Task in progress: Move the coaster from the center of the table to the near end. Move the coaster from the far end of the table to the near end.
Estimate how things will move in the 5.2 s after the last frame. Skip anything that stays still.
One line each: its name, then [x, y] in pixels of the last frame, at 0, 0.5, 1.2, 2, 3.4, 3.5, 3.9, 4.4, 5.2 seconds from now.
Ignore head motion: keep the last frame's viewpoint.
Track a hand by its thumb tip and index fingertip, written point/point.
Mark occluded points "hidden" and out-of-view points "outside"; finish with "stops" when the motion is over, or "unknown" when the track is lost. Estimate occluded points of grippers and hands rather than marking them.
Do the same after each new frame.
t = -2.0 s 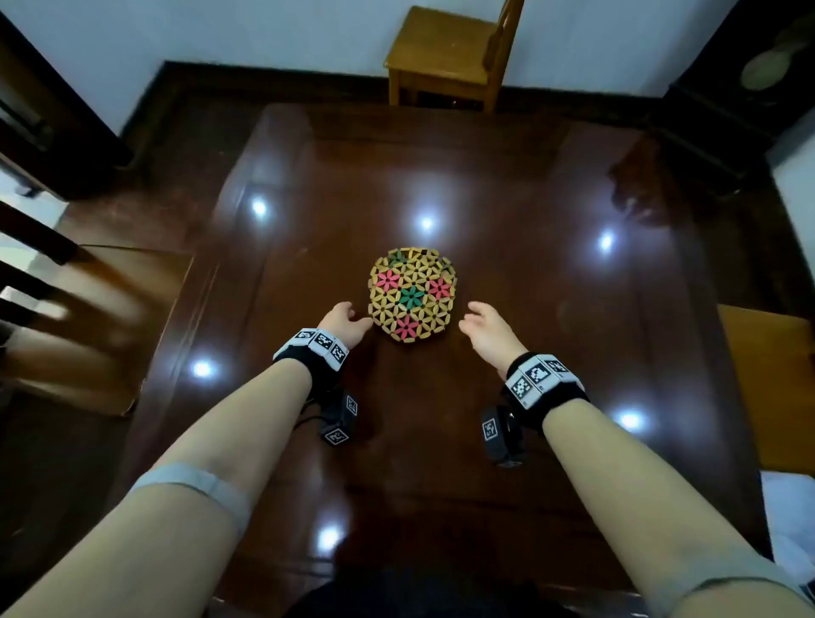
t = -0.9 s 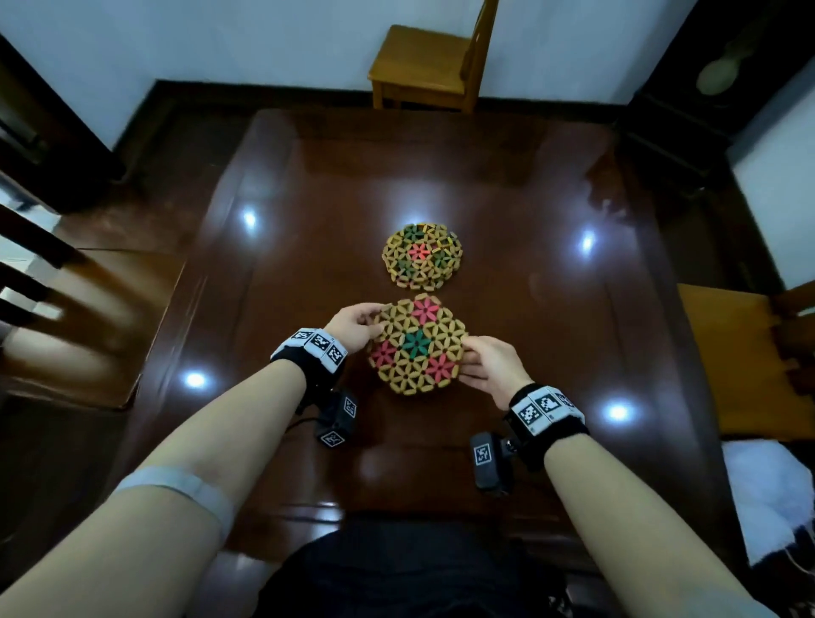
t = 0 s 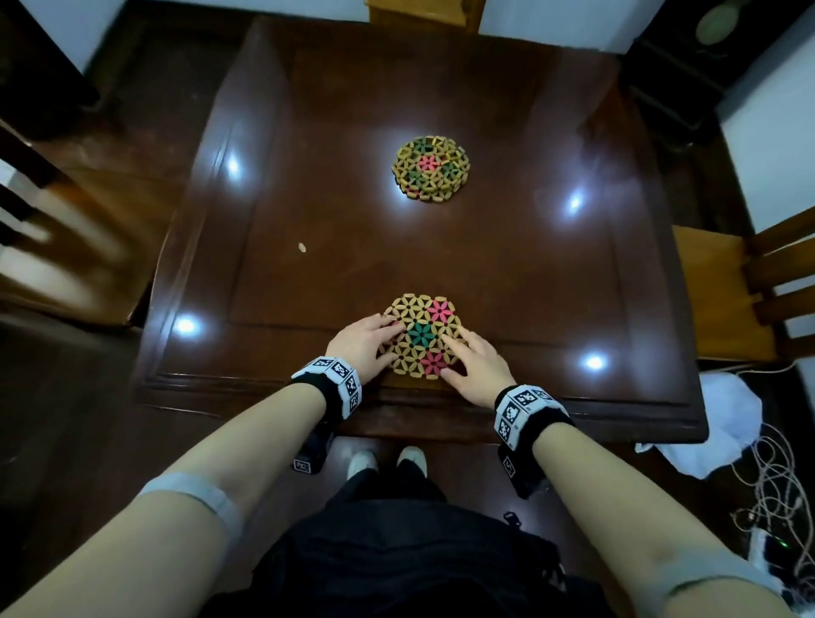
left hand: [398, 349]/[403, 317] [403, 365]/[400, 332] [402, 365]/[400, 332] [403, 366]/[403, 333] [163, 308]/[184, 313] [175, 290]/[195, 298] [210, 243]/[223, 244] [344, 195]/[355, 186] [415, 155]/[426, 134]
right hand: [441, 367]/[445, 331] [448, 374]/[448, 340] [448, 375]/[448, 341] [450, 377]/[449, 344] [255, 370]/[262, 352] [255, 348]/[265, 333] [248, 303]/[269, 290] [337, 244]/[352, 238] [421, 178]/[434, 193]

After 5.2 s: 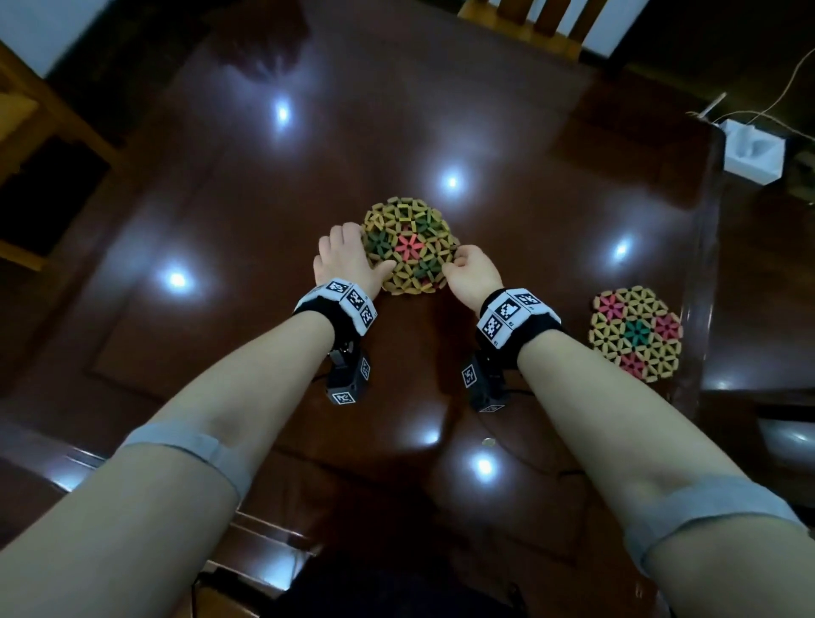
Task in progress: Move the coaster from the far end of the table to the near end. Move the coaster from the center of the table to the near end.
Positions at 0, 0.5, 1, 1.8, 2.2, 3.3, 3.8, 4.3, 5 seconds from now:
round bamboo coaster with pink center and green flowers: [409, 246] [416, 264] [396, 428] [335, 475] [330, 478] [328, 478] [327, 477] [325, 481] [321, 481]
left hand: [393, 260]/[360, 235] [396, 263]/[374, 238] [364, 403]/[356, 398] [305, 450]/[310, 413] [292, 500]/[322, 430] [286, 490]/[324, 451] [285, 489]/[323, 452] [289, 489]/[320, 457] [191, 377]/[198, 382]
right hand: [447, 266]/[453, 258] [442, 273]/[452, 281] [431, 452]/[437, 434] [361, 499]/[397, 457] [346, 513]/[374, 462] [333, 523]/[368, 477] [332, 524]/[367, 477] [332, 526]/[363, 484] [292, 443]/[293, 425]

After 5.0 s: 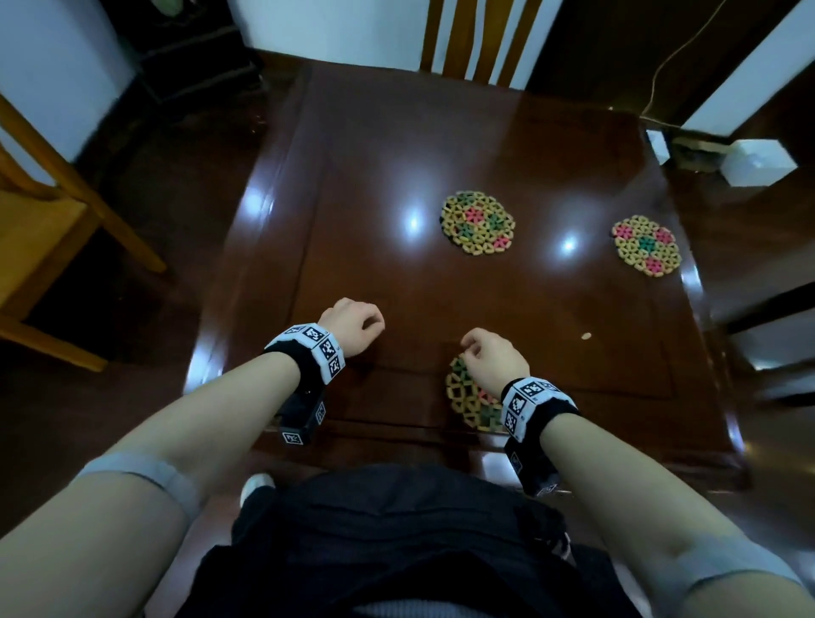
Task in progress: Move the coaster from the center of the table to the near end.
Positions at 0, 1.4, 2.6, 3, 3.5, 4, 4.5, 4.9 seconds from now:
round bamboo coaster with pink center and green flowers: [475, 218] [475, 218] [475, 218] [476, 215] [466, 219] [439, 210] [364, 202] [314, 199]
left hand: [381, 325]/[381, 332] [220, 239]/[218, 255] [415, 167]/[426, 170] [452, 203]/[483, 190] [446, 213]/[488, 188] [449, 186]/[454, 187] [373, 178]/[384, 179] [311, 174]/[338, 178]
right hand: [471, 349]/[460, 343] [239, 304]/[241, 308] [420, 234]/[434, 240] [470, 216]/[491, 229] [474, 214]/[494, 230] [454, 205]/[459, 215] [353, 208]/[379, 219] [300, 204]/[329, 219]

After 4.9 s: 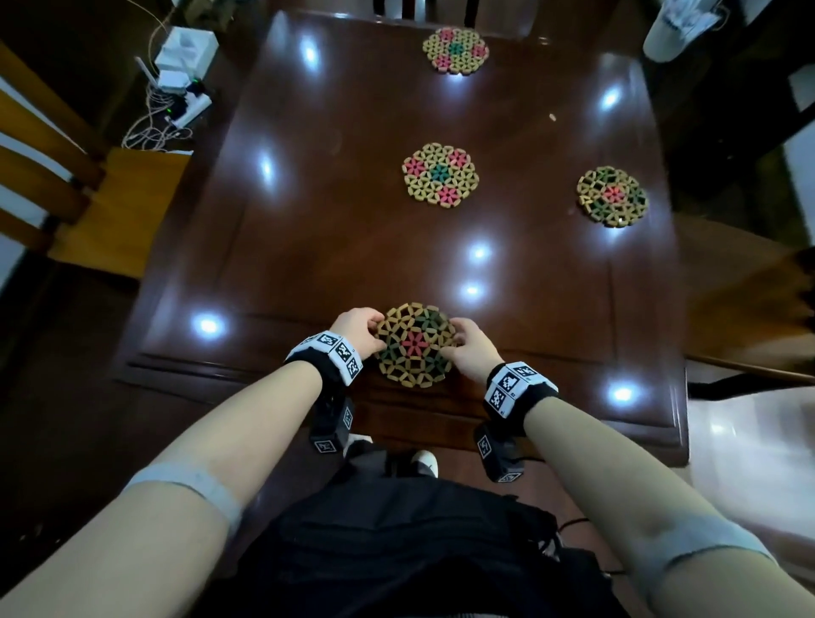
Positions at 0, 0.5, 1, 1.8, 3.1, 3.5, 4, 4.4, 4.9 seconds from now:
round bamboo coaster with green center and pink flowers: [439, 175] [439, 175] [439, 175] [439, 175] [439, 181] [430, 205] [386, 240] [293, 268] [229, 262]
left hand: [386, 343]/[381, 316] [378, 351]/[381, 304] [374, 359]/[380, 311] [370, 365]/[378, 315] [405, 169]/[393, 169] [403, 185]/[396, 195] [351, 213]/[348, 224] [237, 244]/[245, 249] [170, 220]/[178, 232]
right hand: [439, 352]/[446, 324] [428, 358]/[440, 322] [414, 372]/[437, 324] [416, 379]/[435, 330] [472, 164]/[493, 178] [458, 184]/[455, 189] [402, 239]/[400, 243] [290, 272]/[293, 264] [221, 252]/[225, 252]

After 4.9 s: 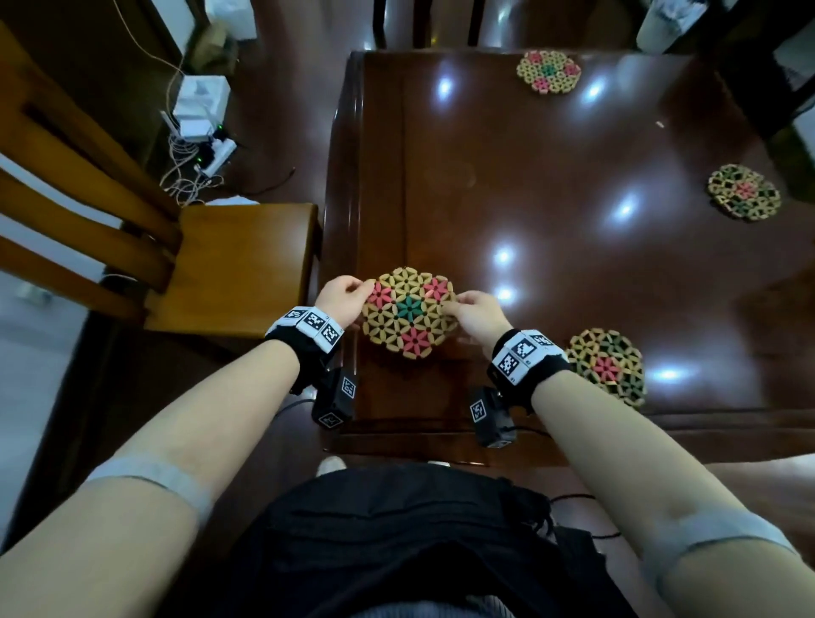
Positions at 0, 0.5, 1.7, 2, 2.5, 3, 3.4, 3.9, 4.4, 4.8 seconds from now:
round bamboo coaster with green center and pink flowers: [409, 311] [321, 277] [413, 215] [421, 208] [412, 189] [409, 189] [400, 188] [398, 191] stops
left hand: [373, 280]/[368, 289] [310, 255]/[309, 246] [410, 192]/[406, 185] [422, 190]/[421, 182] [411, 168]/[427, 160] [387, 172]/[427, 172] [374, 170]/[416, 171] [370, 170]/[422, 174] stops
right hand: [440, 305]/[444, 304] [345, 289]/[355, 285] [424, 244]/[447, 240] [422, 236]/[446, 242] [412, 211]/[440, 221] [389, 207]/[432, 216] [379, 205]/[424, 212] [374, 206]/[421, 214] stops

